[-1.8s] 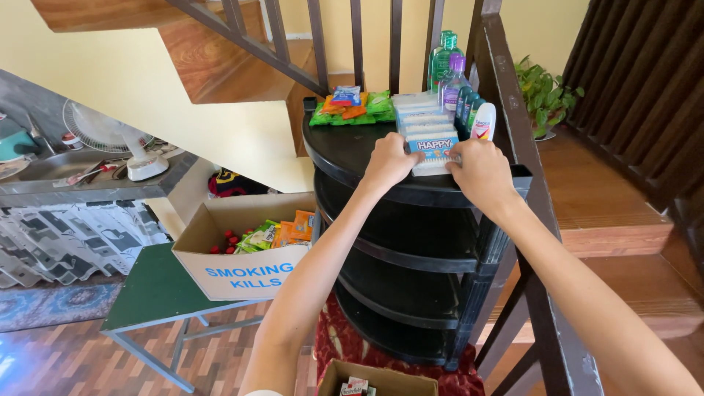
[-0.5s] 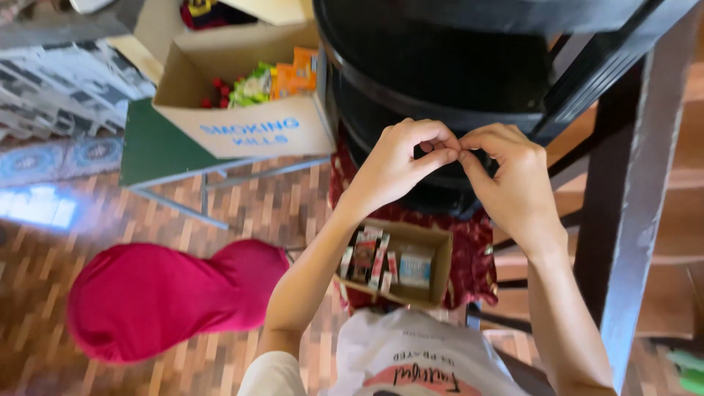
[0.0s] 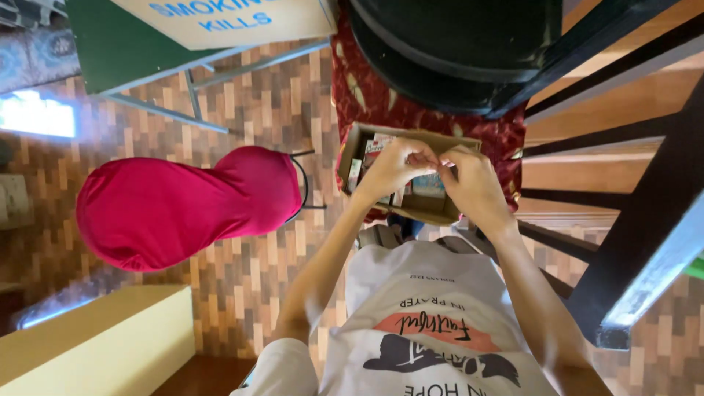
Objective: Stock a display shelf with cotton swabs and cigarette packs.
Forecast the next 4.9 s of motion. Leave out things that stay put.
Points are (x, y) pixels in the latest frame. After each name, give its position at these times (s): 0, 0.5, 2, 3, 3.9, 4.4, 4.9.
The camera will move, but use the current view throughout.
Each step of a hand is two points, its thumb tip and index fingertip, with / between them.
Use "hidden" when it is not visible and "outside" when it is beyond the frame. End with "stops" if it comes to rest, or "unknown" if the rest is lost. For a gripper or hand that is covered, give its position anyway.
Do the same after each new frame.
blue and white Happy cotton swab pack: (428, 184) (428, 184) (405, 156) (391, 146) (399, 131) stops
left hand: (434, 169)/(435, 166) (418, 194)/(416, 192) (402, 171)/(393, 149) (399, 168)/(404, 168) (408, 202)/(407, 162) (408, 196)/(410, 174) (412, 198)/(411, 172)
right hand: (441, 167)/(442, 158) (416, 201)/(414, 192) (433, 171)/(429, 169) (444, 175)/(432, 175) (419, 207)/(432, 162) (421, 201)/(424, 177) (419, 197)/(422, 175)

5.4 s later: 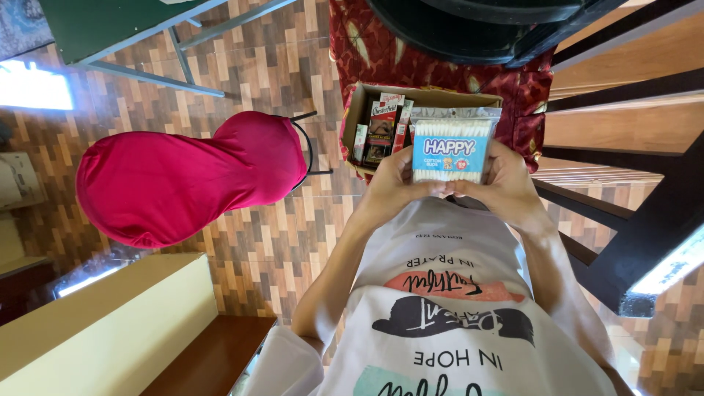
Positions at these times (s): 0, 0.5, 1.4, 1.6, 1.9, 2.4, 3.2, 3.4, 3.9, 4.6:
blue and white Happy cotton swab pack: (450, 148) (449, 150) (453, 149) (452, 145) (455, 138) (456, 133) (456, 133) (457, 133) (455, 134) (457, 146)
left hand: (441, 184)/(441, 160) (435, 183)/(438, 161) (429, 189)/(429, 138) (427, 181)/(431, 147) (425, 173)/(430, 145) (427, 167)/(430, 141) (437, 164)/(433, 141) (438, 164)/(433, 145) (441, 170)/(433, 145) (433, 164)/(431, 134)
right hand: (453, 184)/(458, 152) (451, 186)/(456, 154) (468, 186)/(469, 135) (469, 181)/(468, 143) (470, 172)/(473, 133) (471, 169)/(475, 131) (450, 172)/(471, 132) (455, 171)/(469, 132) (454, 171)/(459, 138) (471, 158)/(473, 137)

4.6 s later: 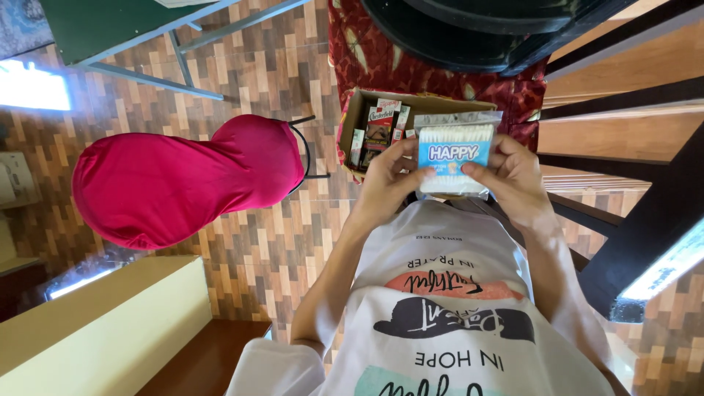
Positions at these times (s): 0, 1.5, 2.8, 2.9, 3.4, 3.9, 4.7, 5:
small cardboard box of cigarette packs: (415, 140) (415, 140) (415, 140) (415, 140) (415, 140) (415, 140) (404, 87) (414, 99)

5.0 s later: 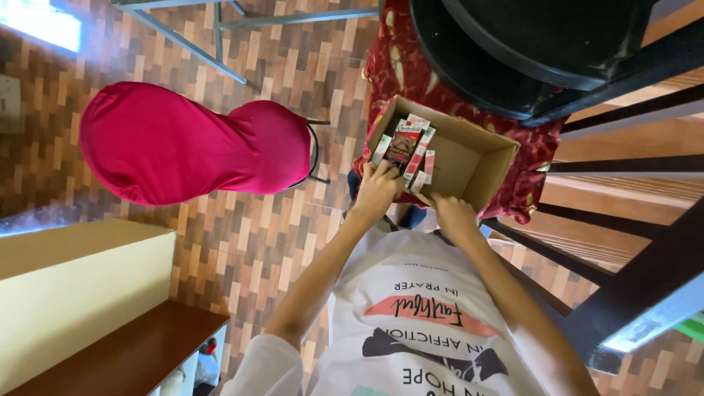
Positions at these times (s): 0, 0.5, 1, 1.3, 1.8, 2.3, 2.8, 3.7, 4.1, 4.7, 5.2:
small cardboard box of cigarette packs: (442, 157) (456, 146) (461, 149) (470, 136) (481, 130) stops
red and white Chesterfield cigarette pack: (405, 141) (405, 141) (405, 141) (405, 141) (459, 113) (457, 142) (469, 139) (494, 136) (501, 126) (513, 83) outside
left hand: (397, 185)/(398, 183) (396, 167)/(400, 166) (398, 152)/(401, 156) (405, 135)/(408, 142) (433, 120)/(451, 126) (435, 138)/(463, 131) (466, 139)/(477, 136) (467, 155)/(499, 135) (463, 151)/(496, 131) (460, 120)/(506, 84) (476, 81)/(535, 35)
right hand: (441, 210)/(432, 196) (434, 203)/(430, 190) (414, 197)/(417, 184) (414, 188)/(418, 172) (432, 139)/(459, 132) (427, 160)/(460, 161) (435, 163)/(472, 153) (465, 158)/(506, 152) (470, 157)/(504, 150) (478, 131)/(506, 112) (484, 106)/(560, 78)

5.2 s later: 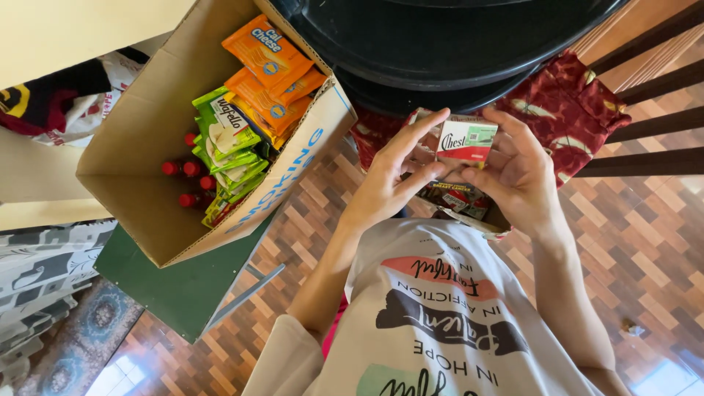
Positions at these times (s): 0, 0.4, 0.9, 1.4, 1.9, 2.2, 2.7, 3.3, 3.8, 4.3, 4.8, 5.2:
red and white Chesterfield cigarette pack: (464, 150) (450, 135) (451, 152) (448, 131) (467, 28) outside outside hidden hidden hidden outside outside
left hand: (443, 169)/(442, 112) (436, 155)/(421, 104) (441, 160)/(436, 114) (439, 159)/(426, 93) (446, 81)/outside unknown
right hand: (466, 173)/(486, 110) (455, 166)/(477, 114) (457, 179)/(473, 116) (454, 158)/(470, 82) (476, 78)/outside unknown

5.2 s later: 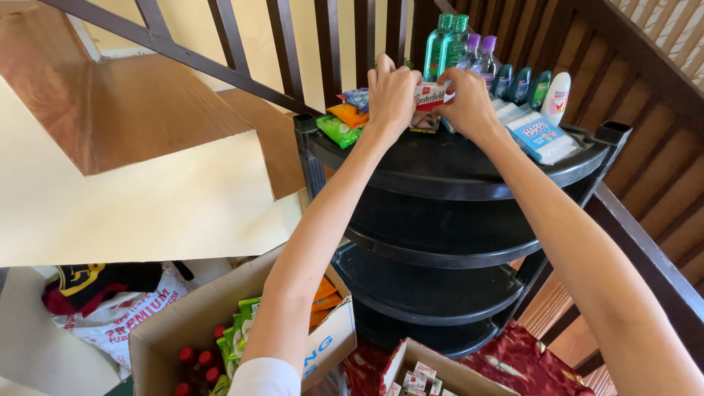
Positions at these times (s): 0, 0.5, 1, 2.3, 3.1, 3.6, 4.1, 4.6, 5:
red and white Chesterfield cigarette pack: (429, 106) (434, 106) (434, 109) (429, 117) (425, 119) (425, 120) (431, 114) (435, 107) hidden
left hand: (411, 95)/(418, 83) (419, 90)/(425, 84) (420, 89)/(427, 86) (417, 114)/(424, 96) (414, 118)/(421, 98) (415, 118)/(421, 98) (431, 114)/(434, 89) (481, 188)/(483, 179) (473, 309)/(478, 298)
right hand: (434, 112)/(442, 81) (436, 112)/(447, 83) (439, 113)/(447, 86) (451, 106)/(435, 92) (436, 115)/(431, 96) (436, 116)/(431, 95) (438, 108)/(441, 83) (491, 186)/(495, 184) (484, 304)/(488, 301)

